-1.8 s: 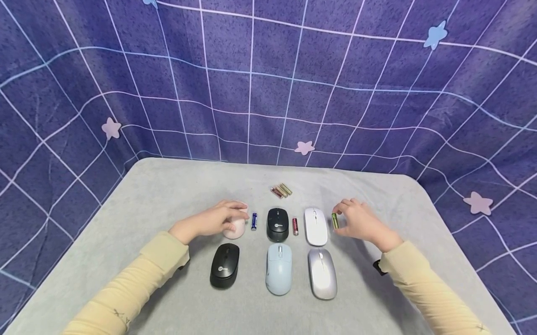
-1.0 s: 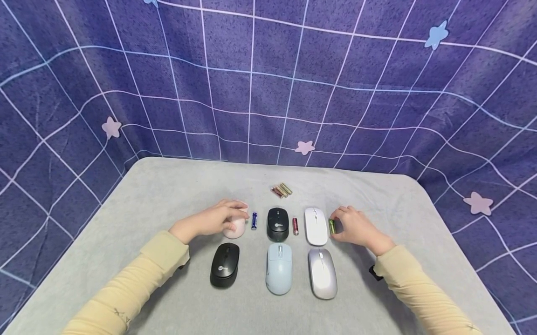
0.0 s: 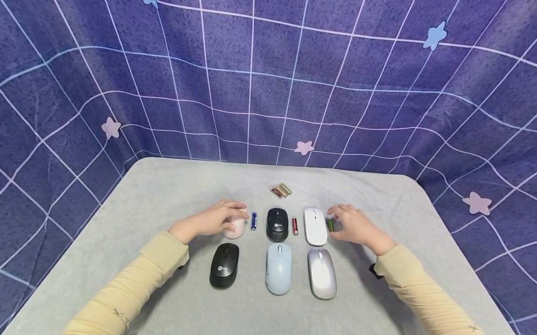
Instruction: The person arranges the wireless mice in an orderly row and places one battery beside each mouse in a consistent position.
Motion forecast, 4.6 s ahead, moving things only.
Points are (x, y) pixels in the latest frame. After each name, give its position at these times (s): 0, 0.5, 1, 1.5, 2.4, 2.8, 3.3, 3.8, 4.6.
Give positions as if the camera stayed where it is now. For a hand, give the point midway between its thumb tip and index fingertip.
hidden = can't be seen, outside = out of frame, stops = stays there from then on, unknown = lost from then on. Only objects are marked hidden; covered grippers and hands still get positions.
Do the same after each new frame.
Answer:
right hand: (323, 225) (318, 216) (310, 206) (304, 199) (288, 189) (281, 187) (270, 187) (268, 192) (270, 193)

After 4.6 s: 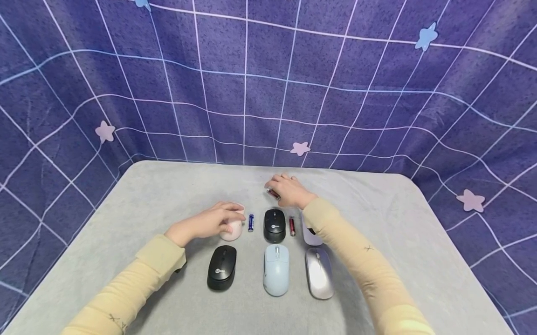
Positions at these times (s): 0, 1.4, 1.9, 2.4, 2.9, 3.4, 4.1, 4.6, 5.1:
red battery: (274, 194) (274, 193) (276, 193) (278, 193) (275, 193) (273, 199) (268, 211) (262, 222) (254, 237)
right hand: (267, 194) (268, 195) (271, 195) (272, 194) (271, 195) (268, 201) (263, 212) (257, 223) (249, 237)

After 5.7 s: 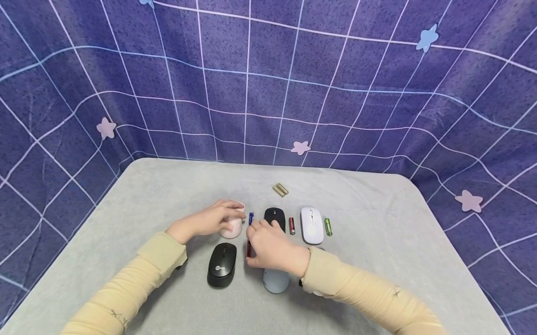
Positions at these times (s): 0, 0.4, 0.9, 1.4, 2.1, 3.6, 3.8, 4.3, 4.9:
right hand: (244, 250) (242, 257) (241, 260) (241, 260) (247, 243) (273, 198) (273, 197) (272, 193) (270, 193)

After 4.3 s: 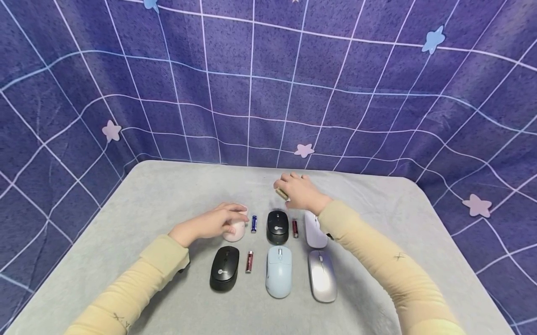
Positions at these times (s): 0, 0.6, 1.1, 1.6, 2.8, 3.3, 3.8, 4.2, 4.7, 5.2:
gold battery: (281, 195) (281, 195) (282, 194) (282, 193) (285, 188) (289, 186) (293, 187) (298, 193) (302, 206) (303, 225)
right hand: (275, 196) (273, 195) (275, 196) (276, 193) (281, 191) (283, 189) (287, 190) (291, 196) (296, 207) (298, 226)

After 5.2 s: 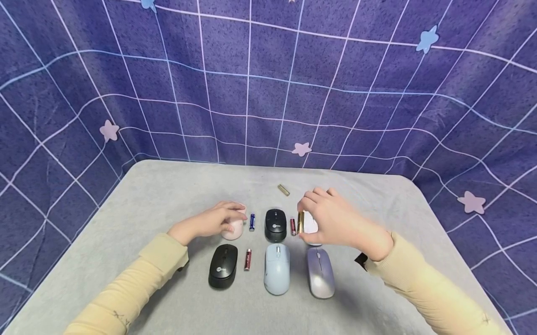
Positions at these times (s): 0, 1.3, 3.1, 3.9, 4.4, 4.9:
gold battery: (300, 222) (296, 261) stops
right hand: (295, 224) (290, 262) (290, 244) (288, 211) (284, 200) (281, 193)

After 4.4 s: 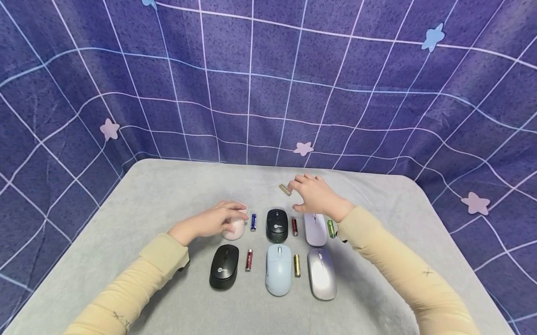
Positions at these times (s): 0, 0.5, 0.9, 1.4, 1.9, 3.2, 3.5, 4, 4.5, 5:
gold battery: (285, 190) (285, 190) (285, 190) (286, 190) (285, 190) (293, 188) (297, 187) (307, 189) (321, 199) (330, 219)
right hand: (285, 200) (282, 193) (281, 192) (281, 190) (278, 191) (285, 187) (290, 187) (301, 190) (313, 201) (323, 221)

